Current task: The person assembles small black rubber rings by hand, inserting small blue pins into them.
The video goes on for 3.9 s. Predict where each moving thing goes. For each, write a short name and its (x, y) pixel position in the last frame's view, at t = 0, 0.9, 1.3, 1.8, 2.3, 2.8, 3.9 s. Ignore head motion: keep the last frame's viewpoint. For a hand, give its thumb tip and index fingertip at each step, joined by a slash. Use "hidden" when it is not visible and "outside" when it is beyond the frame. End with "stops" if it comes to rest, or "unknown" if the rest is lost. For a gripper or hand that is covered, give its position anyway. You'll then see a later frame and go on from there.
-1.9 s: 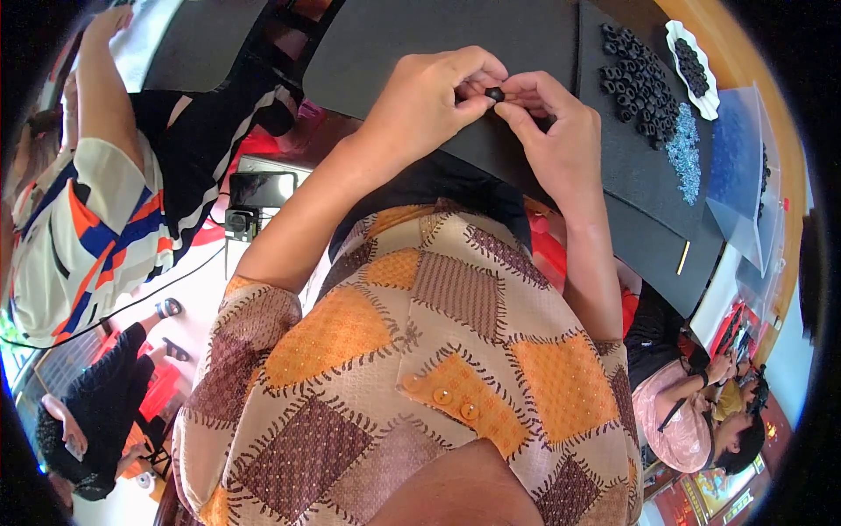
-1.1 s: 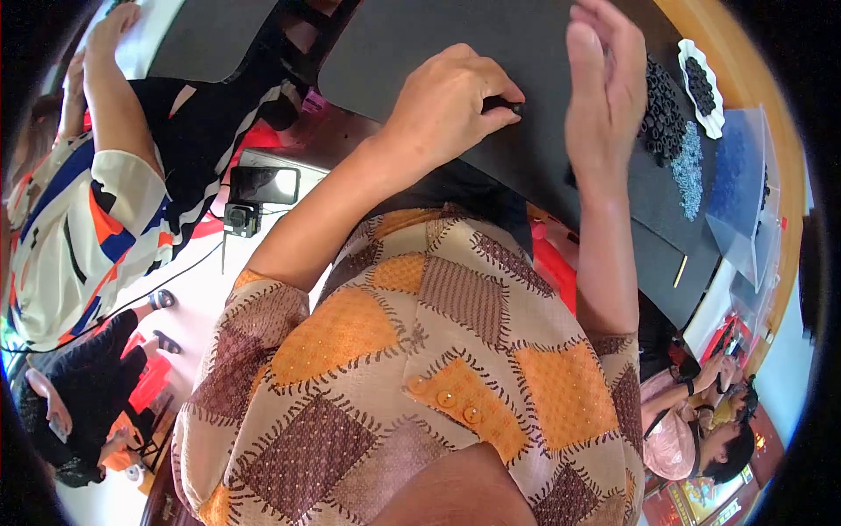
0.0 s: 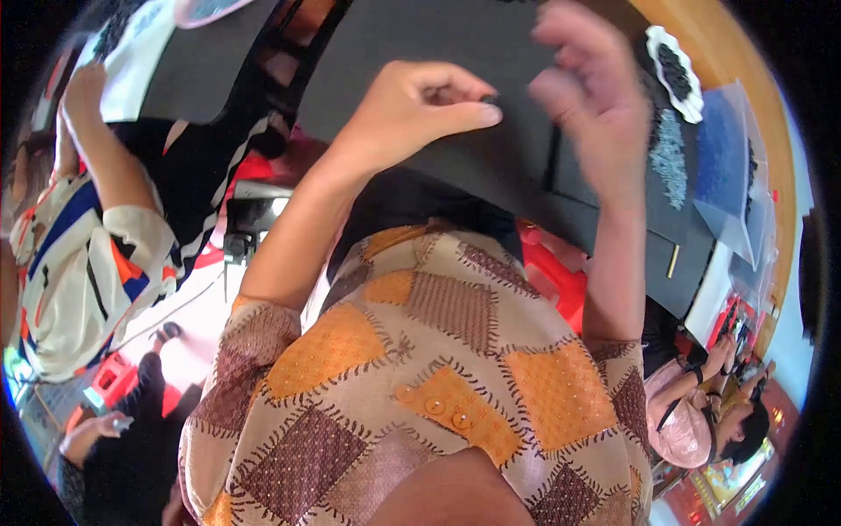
black rubber ring: hidden (607, 129) (607, 129) (568, 115) (528, 103) (508, 111) hidden
left hand: (489, 123)/(484, 108) (516, 103)/(512, 117) (589, 139)/(587, 124) (599, 144)/(600, 133) (528, 116)/(534, 97) (506, 116)/(514, 108) (505, 99)/(512, 90)
right hand: (541, 78)/(543, 28) (762, 174)/(770, 172) (652, 170)/(658, 167) (654, 160)/(657, 155) (657, 177)/(661, 169) (659, 186)/(664, 176) (660, 172)/(658, 164)

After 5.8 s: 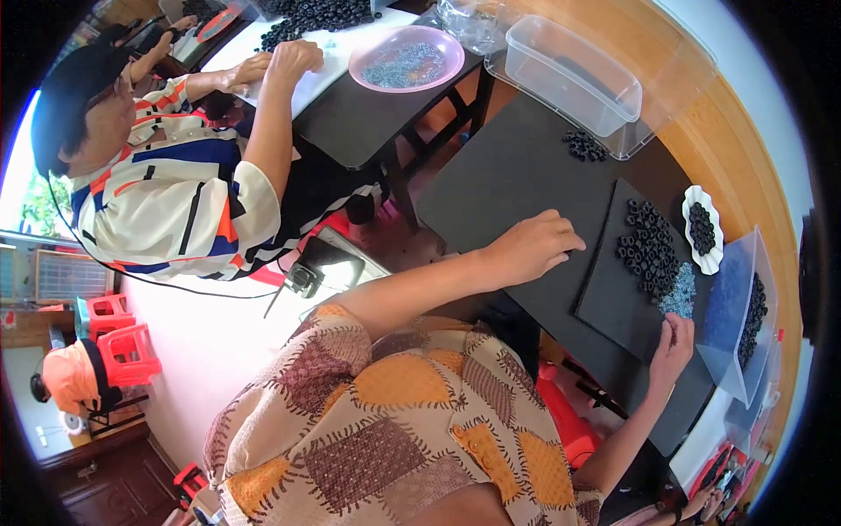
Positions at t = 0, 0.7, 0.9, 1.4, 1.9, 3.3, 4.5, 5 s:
small blue spring pin: hidden (596, 280) (596, 280) (581, 287) (583, 283) (588, 278) hidden (609, 290)
small blue spring pin: hidden hidden hidden hidden hidden (596, 282) (620, 286) (623, 287)
left hand: (564, 261)/(571, 254) (583, 278)/(594, 262) (588, 292)/(596, 280) (575, 290)/(579, 282) (575, 286)/(579, 279) (585, 283)/(590, 273) (564, 242)/(565, 238) (553, 232)/(553, 224)
right hand: (669, 324)/(670, 318) (599, 285)/(606, 277) (597, 287)/(606, 278) (582, 293)/(586, 291) (586, 290)/(590, 287) (594, 288)/(595, 284) (619, 291)/(624, 282) (605, 296)/(611, 293)

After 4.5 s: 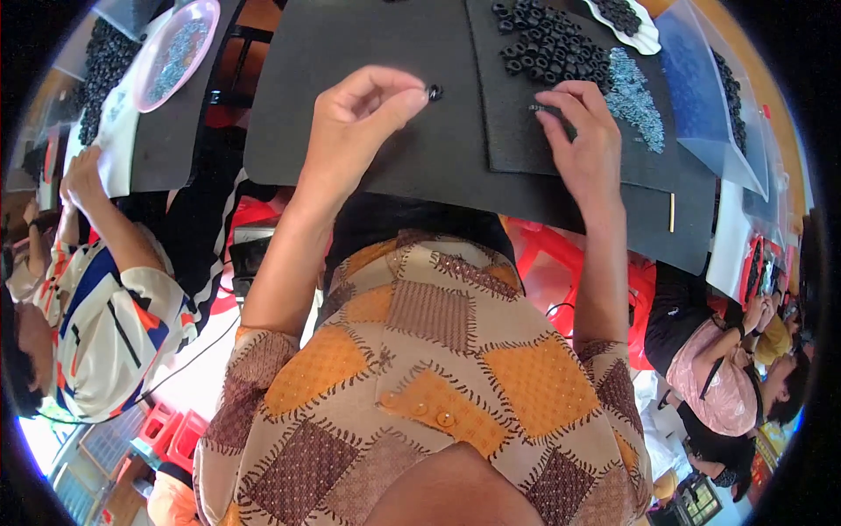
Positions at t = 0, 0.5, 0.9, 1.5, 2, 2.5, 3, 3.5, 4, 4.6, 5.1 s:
black rubber ring: (435, 92) (435, 92) (448, 87) (440, 101) (425, 106) (434, 108) (441, 112) (438, 127) (407, 104) (391, 81) (397, 86)
small blue spring pin: hidden (519, 120) (524, 114) (487, 101) (477, 109) (476, 105) (461, 114) (433, 107) (410, 102) (393, 80) (401, 84)
left hand: (417, 99)/(419, 93) (404, 95)/(400, 86) (441, 100)/(446, 80) (413, 102)/(438, 78) (400, 113)/(419, 80) (413, 124)/(427, 85) (418, 119)/(429, 95) (436, 138)/(438, 116) (399, 117)/(404, 91) (385, 96)/(385, 73) (393, 98)/(394, 73)
right hand: (539, 114)/(537, 100) (519, 129)/(523, 122) (523, 122)/(530, 111) (493, 110)/(497, 100) (485, 120)/(488, 109) (486, 114)/(490, 104) (474, 118)/(476, 110) (454, 128)/(451, 121) (543, 88)/(543, 71) outside (437, 8)/(437, 1)

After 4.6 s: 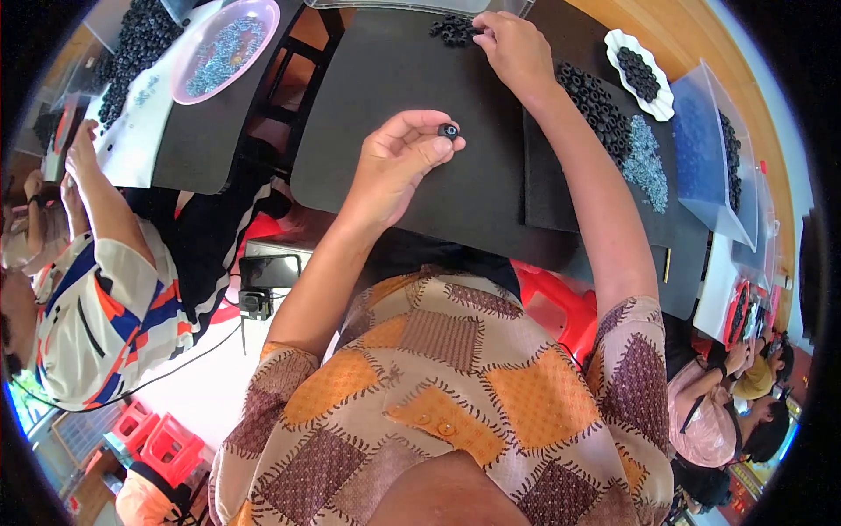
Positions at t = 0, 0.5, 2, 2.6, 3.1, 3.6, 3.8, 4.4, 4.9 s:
black rubber ring: (448, 130) (454, 136) (478, 164) (475, 167) (474, 168) (473, 173) (469, 171) (446, 164) (448, 169)
small black plug: (476, 32) hidden (493, 164) (486, 168) (485, 171) (483, 174) hidden hidden hidden
left hand: (441, 144)/(443, 121) (450, 148)/(452, 123) (473, 174)/(477, 149) (468, 178)/(473, 154) (465, 176)/(472, 152) (467, 183)/(476, 160) (462, 180)/(471, 160) (442, 171)/(444, 146) (451, 176)/(453, 146)
right hand: (478, 35)/(479, 26) (493, 62)/(493, 54) (496, 174)/(497, 156) (492, 180)/(494, 170) (491, 185)/(490, 170) (486, 187)/(489, 175) (473, 183)/(478, 167) (451, 169)/(454, 153) (456, 171)/(459, 164)

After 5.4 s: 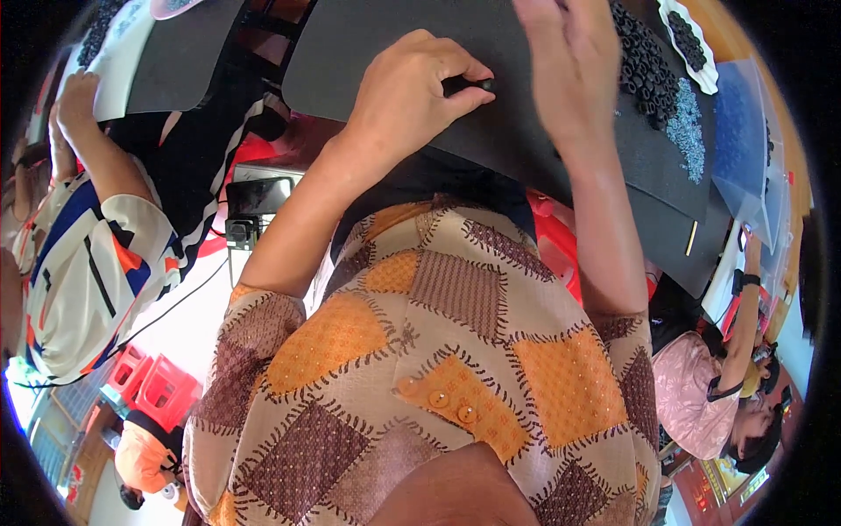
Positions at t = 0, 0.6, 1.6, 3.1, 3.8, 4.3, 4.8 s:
black rubber ring: (488, 85) (489, 85) (589, 152) hidden hidden hidden hidden
black rubber ring: hidden hidden hidden (607, 66) (600, 65) (575, 74) (535, 64)
small blue spring pin: hidden hidden hidden hidden (655, 133) (632, 128) hidden
left hand: (486, 96)/(480, 76) (473, 92)/(470, 73) (579, 144)/(581, 145) (571, 97)/(579, 88) (593, 74)/(599, 57) (565, 85)/(570, 67) (503, 63)/(528, 42)
right hand: (507, 4)/outside outside (587, 168)/(611, 132) (671, 146)/(674, 146) (652, 141)/(660, 136) (627, 131)/(633, 121) (610, 113)/(613, 107)

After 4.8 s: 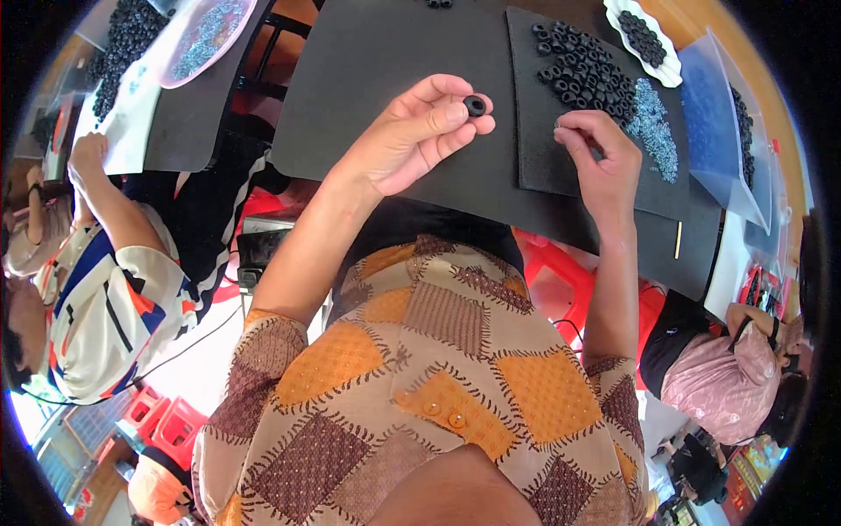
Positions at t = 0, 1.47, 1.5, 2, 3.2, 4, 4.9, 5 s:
small blue spring pin: (557, 128) (430, 93) (421, 87) (387, 73) (438, 107) hidden hidden hidden
black rubber ring: (474, 105) (422, 91) (413, 85) (380, 73) (428, 107) (424, 122) (427, 127) (429, 127)
small black plug: hidden hidden hidden (444, 5) (455, 108) (439, 121) hidden hidden
left hand: (449, 110)/(468, 85) (402, 98)/(420, 83) (394, 93)/(413, 78) (361, 82)/(376, 67) (423, 123)/(423, 90) (424, 135)/(428, 112) stops
right hand: (563, 131)/(564, 125) (441, 71)/(443, 56) (444, 51)/(443, 36) (447, 8)/(446, 0) (460, 123)/(459, 100) (439, 131)/(444, 120) stops

